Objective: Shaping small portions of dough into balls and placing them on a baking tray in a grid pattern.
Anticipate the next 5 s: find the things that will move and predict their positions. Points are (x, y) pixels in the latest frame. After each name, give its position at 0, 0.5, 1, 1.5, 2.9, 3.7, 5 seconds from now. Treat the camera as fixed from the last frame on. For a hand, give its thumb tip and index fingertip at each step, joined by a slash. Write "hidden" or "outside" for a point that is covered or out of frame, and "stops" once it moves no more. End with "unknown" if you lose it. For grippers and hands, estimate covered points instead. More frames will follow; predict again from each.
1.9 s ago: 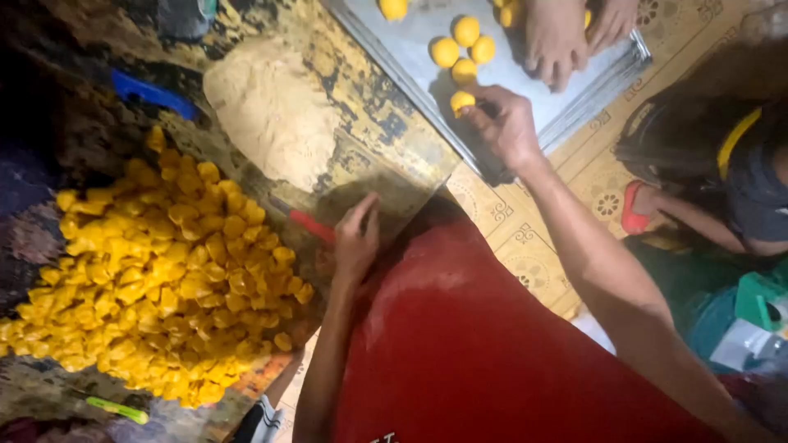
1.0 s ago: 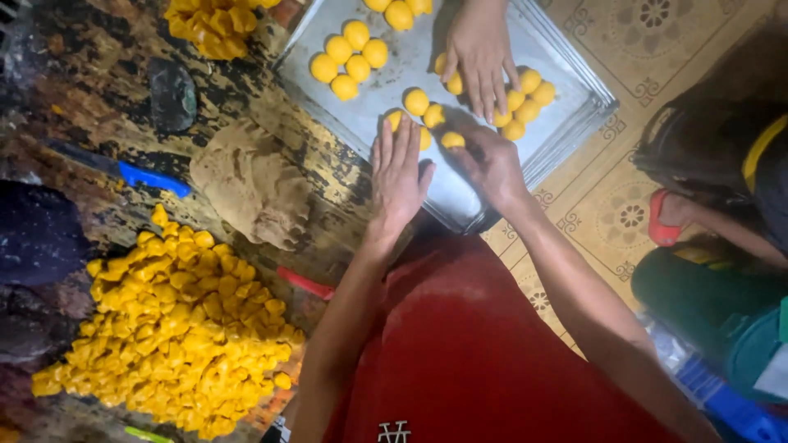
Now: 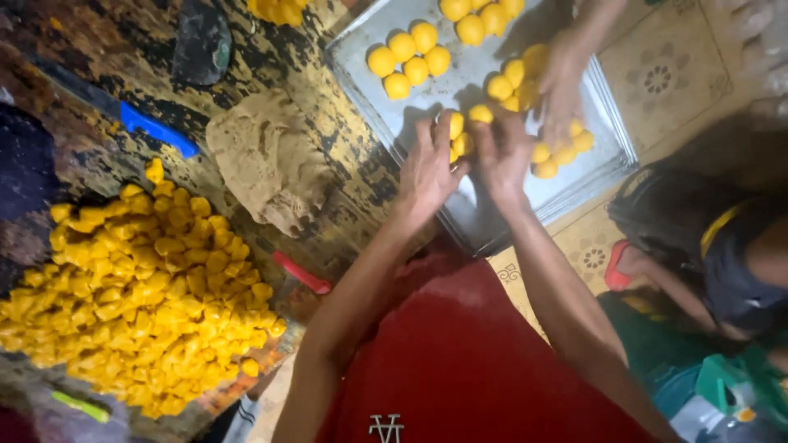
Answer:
yellow dough ball: hidden hidden hidden (283, 335) (303, 283) (327, 274) (404, 226)
yellow dough ball: (453, 124) (438, 131) stops
yellow dough ball: (480, 114) (471, 101) (470, 111) stops
left hand: (467, 161)/(448, 110) (366, 235)/(356, 212) (182, 225)/(173, 211) (298, 334)/(293, 317) (322, 291)/(312, 263) (338, 273)/(344, 264) (350, 271)/(349, 253)
right hand: (480, 119)/(487, 108) (455, 145)/(464, 116) (369, 264)/(358, 254) (265, 262)/(258, 249) (305, 286)/(301, 271) (339, 282)/(334, 274) (411, 226)/(416, 217)

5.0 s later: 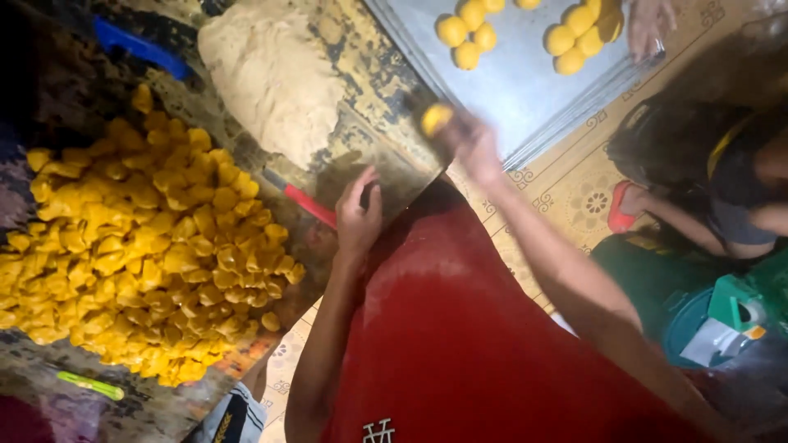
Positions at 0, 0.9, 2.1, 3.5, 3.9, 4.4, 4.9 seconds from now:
yellow dough ball: (436, 119) (499, 23) stops
yellow dough ball: hidden (262, 213) (345, 180) (375, 193) (381, 194) (492, 80) (497, 84)
left hand: (375, 189)/(372, 169) (249, 231)/(233, 226) (343, 207)/(332, 187) (365, 225)/(348, 198) (339, 205)/(331, 184) (334, 224)/(335, 208) (272, 247)/(260, 248)
right hand: (442, 122)/(445, 114) (312, 196)/(308, 187) (333, 204)/(324, 191) (359, 200)/(352, 195) (370, 203)/(371, 193) (464, 120)/(470, 96) (319, 193)/(307, 183)

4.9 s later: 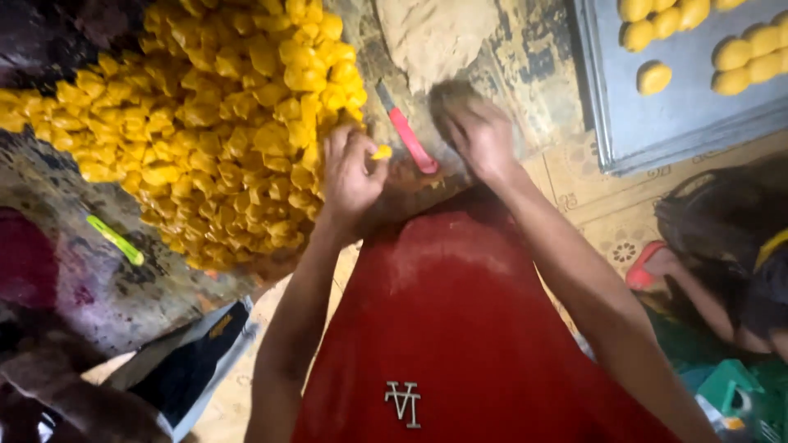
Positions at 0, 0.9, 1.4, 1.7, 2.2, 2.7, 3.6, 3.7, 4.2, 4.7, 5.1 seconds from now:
yellow dough ball: (380, 153) (428, 123) (448, 137) (452, 137) (454, 142) (456, 147) (663, 103) (658, 107) stops
yellow dough ball: hidden hidden hidden hidden hidden hidden hidden hidden (398, 163) (409, 125) (440, 137)
left hand: (380, 157)/(370, 152) (429, 122)/(425, 119) (452, 151)/(446, 130) (461, 149)/(454, 126) (479, 142)/(482, 136) (449, 130)/(450, 107) (418, 149)/(422, 139) (382, 144)/(384, 125) (403, 175)/(388, 160) (418, 139)/(410, 127) (444, 154)/(432, 130)
right hand: (450, 118)/(446, 101) (453, 146)/(443, 136) (446, 149)/(444, 131) (460, 139)/(455, 135) (479, 143)/(479, 138) (470, 147)/(469, 135) (666, 125)/(669, 110) (608, 136)/(607, 121) (404, 106)/(403, 82) (435, 132)/(425, 120) (444, 144)/(442, 126)

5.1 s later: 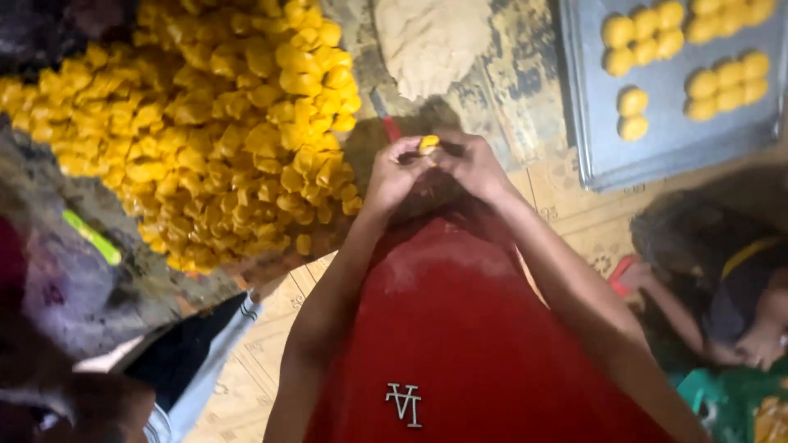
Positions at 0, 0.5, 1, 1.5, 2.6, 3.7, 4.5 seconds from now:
yellow dough ball: (428, 144) (438, 149) (455, 159) (450, 149) (630, 101) (656, 94) (656, 94)
yellow dough ball: hidden hidden hidden hidden hidden (429, 132) (448, 152)
left hand: (432, 160)/(420, 137) (443, 156)/(438, 140) (460, 155)/(460, 139) (463, 174)/(461, 136) (360, 135)/(360, 116) (433, 142)/(427, 132) (448, 172)/(445, 148)
right hand: (433, 151)/(431, 133) (440, 162)/(440, 139) (466, 151)/(466, 146) (465, 156)/(463, 149) (646, 112)/(645, 102) (456, 134)/(444, 122) (451, 167)/(446, 145)

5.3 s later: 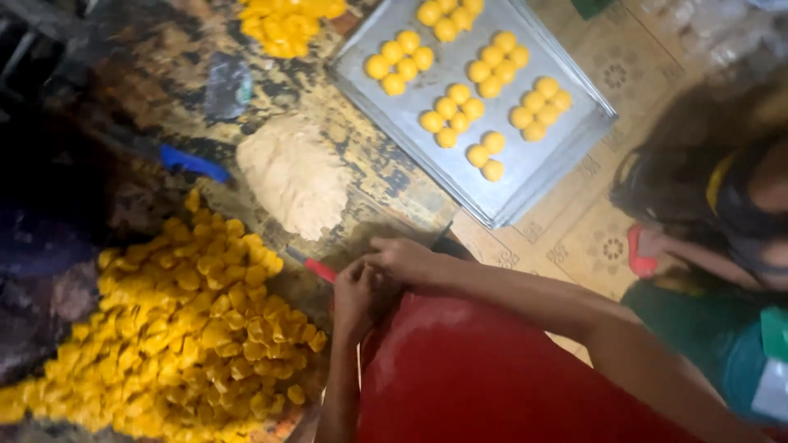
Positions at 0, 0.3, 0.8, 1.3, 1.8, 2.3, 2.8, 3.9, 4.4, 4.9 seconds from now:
yellow dough ball: hidden hidden (374, 267) (402, 233) stops
left hand: (377, 265)/(376, 253) (380, 266)/(379, 254) (356, 265)/(341, 238) (389, 264)/(380, 238) (386, 270)/(379, 244) stops
right hand: (376, 267)/(377, 268) (377, 262)/(376, 265) (369, 263)/(369, 256) (403, 235)/(401, 226) stops

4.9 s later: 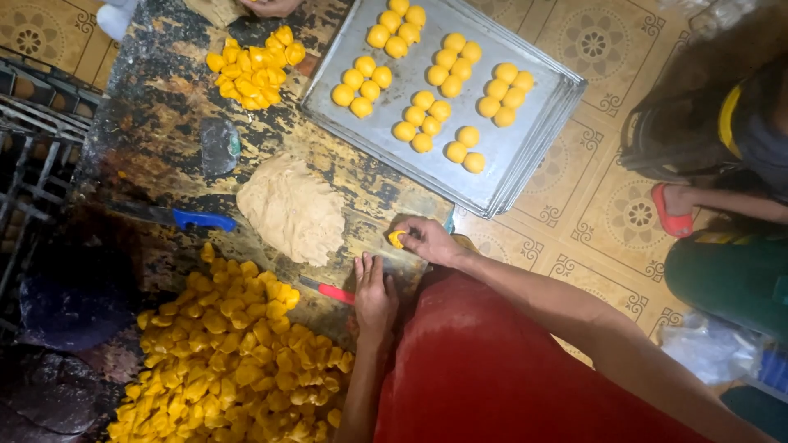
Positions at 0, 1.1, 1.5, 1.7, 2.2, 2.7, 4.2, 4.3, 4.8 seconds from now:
left hand: (390, 279)/(379, 257) (401, 271)/(376, 251) (401, 272)/(376, 250) (401, 273)/(376, 250) (401, 279)/(376, 259) (401, 270)/(376, 250) (381, 265)/(375, 257) (379, 262)/(373, 255) (401, 275)/(372, 255)

